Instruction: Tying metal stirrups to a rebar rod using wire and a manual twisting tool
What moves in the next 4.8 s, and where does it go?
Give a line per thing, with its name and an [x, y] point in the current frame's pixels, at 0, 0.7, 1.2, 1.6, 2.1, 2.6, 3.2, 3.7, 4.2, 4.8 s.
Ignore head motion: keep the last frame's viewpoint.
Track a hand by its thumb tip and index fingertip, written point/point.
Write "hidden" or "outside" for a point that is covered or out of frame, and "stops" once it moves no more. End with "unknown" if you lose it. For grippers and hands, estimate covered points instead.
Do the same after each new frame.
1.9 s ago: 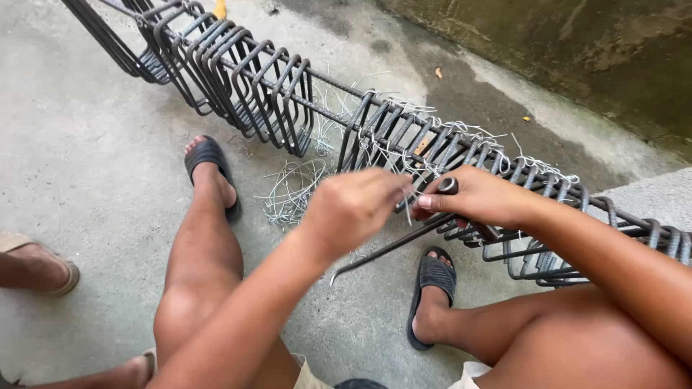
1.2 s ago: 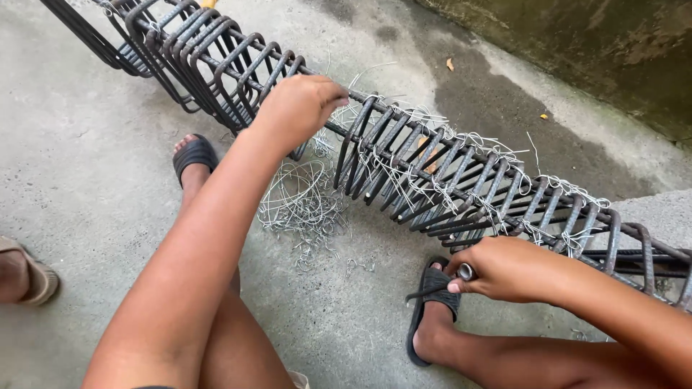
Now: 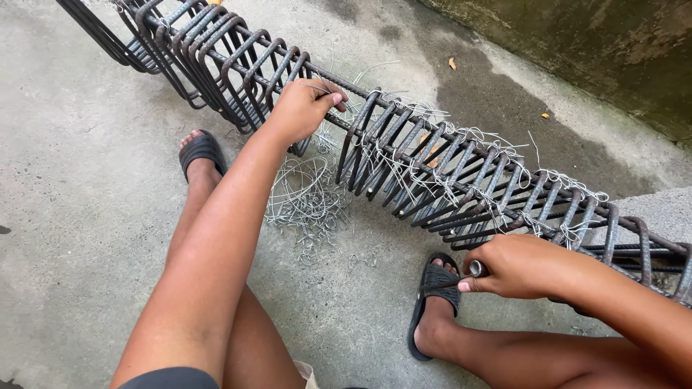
T-handled metal wire twisting tool: [458, 279] [457, 276] [468, 270] [446, 277] [455, 206] [471, 176] [471, 175] [473, 170] [473, 154] [481, 140]
short piece of silver tie wire: [324, 92] [322, 107] [334, 99] [333, 83] [331, 84] [331, 84] [331, 86] [333, 91] [354, 130] [353, 112]
left hand: [337, 97]/[343, 102] [341, 109]/[350, 101] [340, 103]/[342, 110] [334, 96]/[333, 95] [332, 97]/[327, 99] [331, 95]/[329, 97] [332, 96]/[332, 95] [336, 98]/[334, 99] [351, 116]/[350, 116] [350, 108]/[347, 110]
right hand: [466, 288]/[476, 277] [466, 282]/[477, 270] [468, 282]/[486, 278] [500, 292]/[481, 302] [509, 269]/[481, 242] [518, 200]/[500, 182] [557, 151]/[525, 185] [542, 152]/[556, 189] [525, 138]/[545, 166] [537, 114]/[547, 146]

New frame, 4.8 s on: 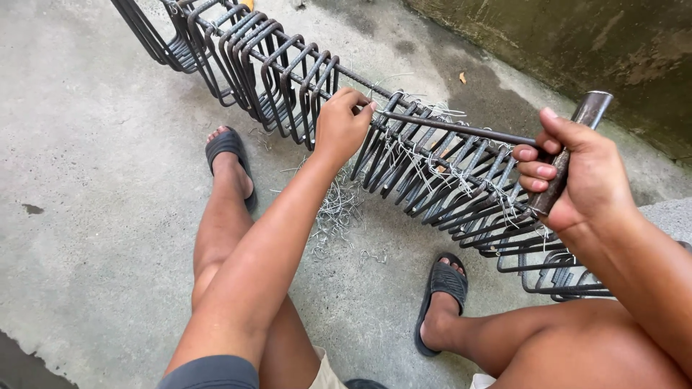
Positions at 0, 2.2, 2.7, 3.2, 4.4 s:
T-handled metal wire twisting tool: [497, 136] hidden hidden hidden [337, 202]
short piece of silver tie wire: [373, 109] [383, 109] [382, 122] hidden [389, 128]
left hand: [371, 106]/[367, 108] [378, 112]/[377, 113] [378, 118]/[378, 118] [374, 114]/[373, 112] [398, 327]/[381, 316]

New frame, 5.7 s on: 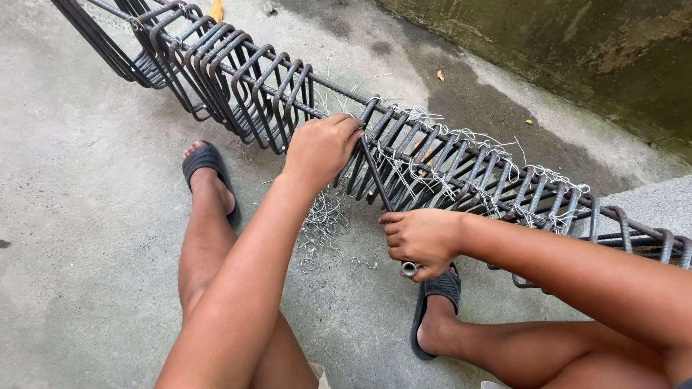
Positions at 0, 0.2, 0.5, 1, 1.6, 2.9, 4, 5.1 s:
T-handled metal wire twisting tool: [384, 197] [385, 198] [385, 197] [370, 203] [325, 210] [417, 158] [467, 75] [445, 109]
left hand: [358, 130]/[358, 123] [359, 128]/[358, 124] [359, 122]/[357, 121] [368, 112]/[369, 112] [360, 124]/[362, 117] [403, 206]/[386, 207] [374, 146]/[346, 99] [361, 115]/[349, 138]
right hand: [407, 273]/[406, 253] [408, 275]/[408, 255] [407, 277]/[411, 254] [378, 288]/[383, 260] [285, 310]/[293, 273] [421, 204]/[445, 200] [540, 129]/[553, 148] [513, 155]/[538, 169]

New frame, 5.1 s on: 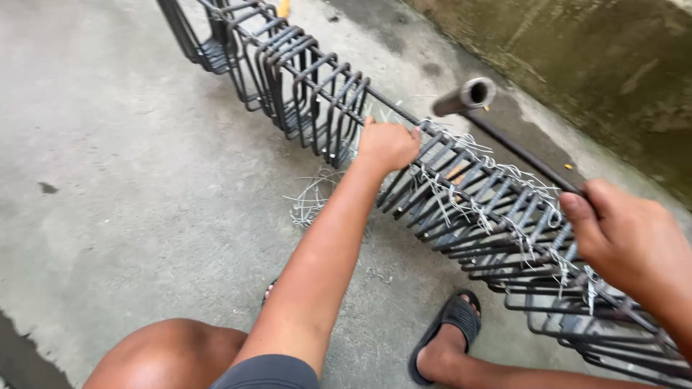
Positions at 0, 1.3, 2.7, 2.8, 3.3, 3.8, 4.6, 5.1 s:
T-handled metal wire twisting tool: [506, 140] [482, 131] [489, 142] [496, 138] [520, 149] [504, 134] [482, 139] [491, 123]
left hand: [414, 130]/[396, 149] [435, 135]/[398, 152] [436, 137]/[394, 157] [436, 138]/[394, 159] [422, 137]/[396, 155] [423, 134]/[399, 150] [421, 137]/[406, 144] [420, 139]/[406, 145]
right hand: [570, 201]/[593, 219] [548, 179]/[581, 199] [546, 184]/[572, 203] [549, 183]/[575, 205] [569, 197]/[590, 221] [541, 189]/[557, 217] [514, 189]/[521, 211] [518, 182]/[524, 204]

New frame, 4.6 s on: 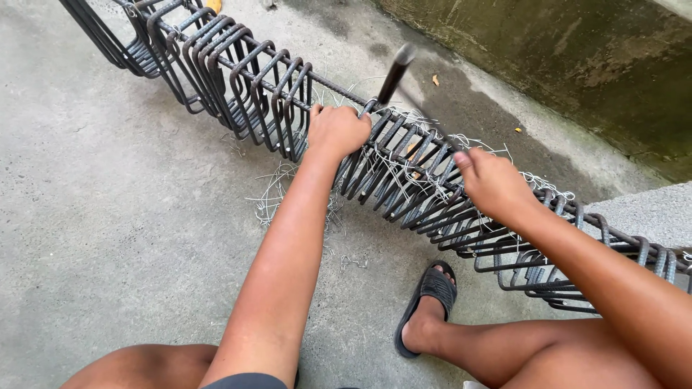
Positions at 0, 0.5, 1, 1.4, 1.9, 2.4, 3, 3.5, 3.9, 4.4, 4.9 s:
T-handled metal wire twisting tool: [422, 111] [426, 94] [426, 97] [412, 109] [407, 104] [407, 116] [408, 111] [414, 94] [425, 91] [461, 115] [474, 80]
left hand: [366, 118]/[354, 127] [365, 120]/[354, 128] [360, 116]/[355, 125] [352, 147]/[349, 123] [350, 143]/[349, 123] stops
right hand: [458, 155]/[468, 174] [459, 147]/[469, 167] [461, 148]/[473, 167] [456, 155]/[468, 172] [453, 157]/[466, 171] [447, 161]/[461, 173] [448, 155]/[462, 171] [454, 148]/[466, 166] [463, 141]/[475, 160] [508, 145]/[518, 172] [499, 135]/[500, 156]

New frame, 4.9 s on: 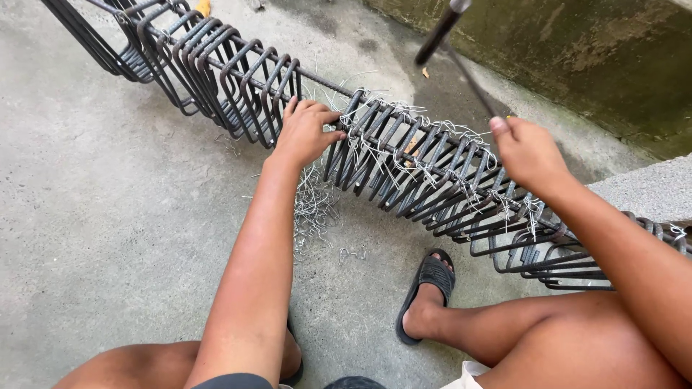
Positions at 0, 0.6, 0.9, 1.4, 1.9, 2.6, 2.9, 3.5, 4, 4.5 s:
T-handled metal wire twisting tool: [463, 70] [468, 54] [436, 66] [422, 85] [428, 91] [419, 104] [404, 97] [406, 107] [408, 93] [400, 100]
left hand: [343, 137]/[341, 117] [344, 136]/[341, 116] [343, 136]/[341, 117] [344, 130]/[345, 103] [356, 130]/[361, 107] [358, 131]/[359, 109] [357, 129]/[359, 110] [356, 132]/[357, 108] [353, 130]/[351, 115] [355, 128]/[352, 114]
right hand: [490, 124]/[492, 145] [500, 119]/[499, 145] [462, 129]/[468, 151] [454, 137]/[463, 158] [463, 139]/[471, 159] [455, 148]/[465, 167] [440, 143]/[450, 161] [438, 147]/[451, 164] [435, 145]/[448, 162] [435, 143]/[446, 161]

